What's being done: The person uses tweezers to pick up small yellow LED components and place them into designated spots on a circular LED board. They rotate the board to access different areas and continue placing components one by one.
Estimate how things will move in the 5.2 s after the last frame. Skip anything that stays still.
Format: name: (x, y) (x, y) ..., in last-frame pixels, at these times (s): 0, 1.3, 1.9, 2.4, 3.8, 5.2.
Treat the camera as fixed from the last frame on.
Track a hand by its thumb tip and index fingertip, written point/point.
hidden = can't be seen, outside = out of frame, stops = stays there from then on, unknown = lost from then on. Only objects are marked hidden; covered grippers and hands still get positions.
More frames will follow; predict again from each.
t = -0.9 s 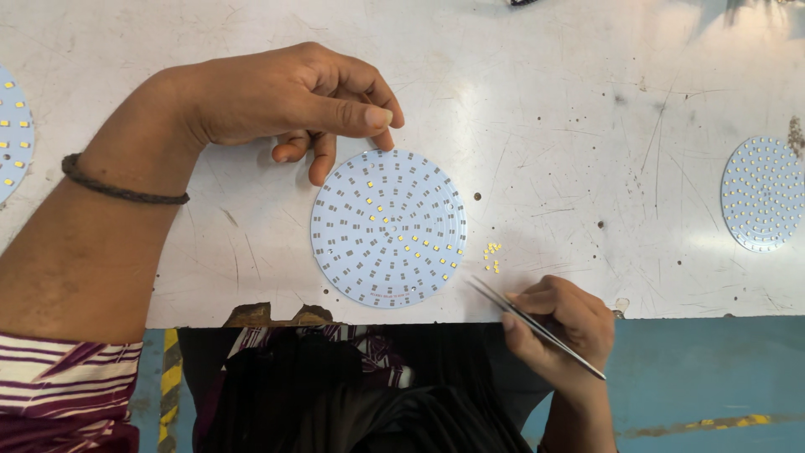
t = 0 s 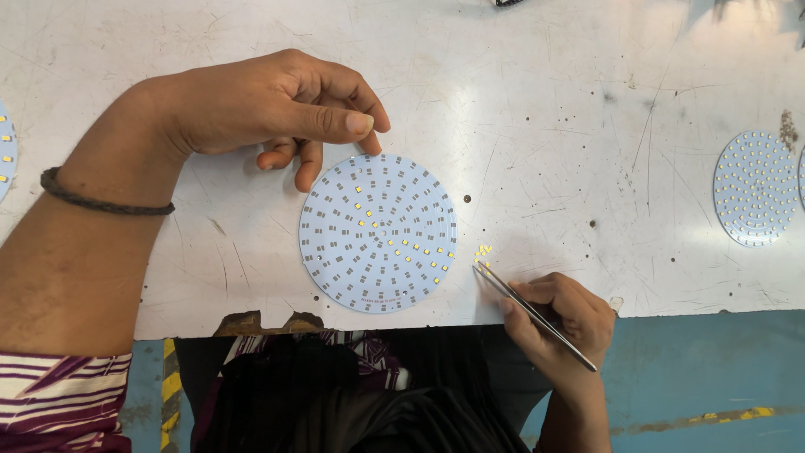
metal tweezers: (537, 317) (477, 339) (524, 321) (523, 319) (536, 318) (491, 308)
left hand: (365, 123)/(376, 122) (372, 130)/(376, 130) (366, 124)/(374, 124) (366, 123)/(376, 124) (365, 121)/(375, 127) (331, 100)/(340, 106)
right hand: (507, 294)/(524, 300) (450, 312)/(470, 316) (500, 292)/(515, 295) (496, 293)/(515, 297) (510, 291)/(524, 296) (470, 297)/(483, 295)

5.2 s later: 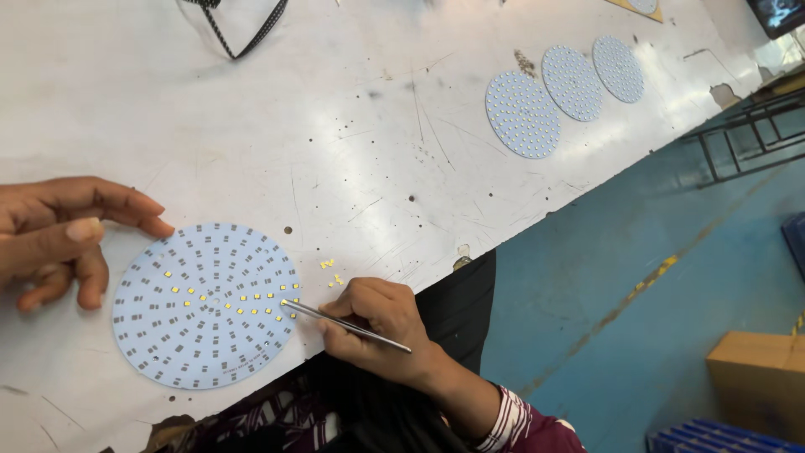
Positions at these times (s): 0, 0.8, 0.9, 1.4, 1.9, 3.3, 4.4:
metal tweezers: (348, 326) (349, 323) (349, 322) (356, 322) (407, 273) (306, 374) (390, 326)
left hand: (113, 213)/(138, 211) (98, 192)/(134, 199) (101, 192)/(135, 200) (105, 204)/(132, 203) (90, 210)/(143, 206) (103, 228)/(149, 215) (106, 224)/(152, 218)
right hand: (325, 326)/(338, 319) (324, 322)/(343, 319) (324, 321)/(342, 318) (331, 319)/(345, 317) (420, 264)/(413, 276) (273, 358)/(294, 351) (362, 311)/(381, 309)

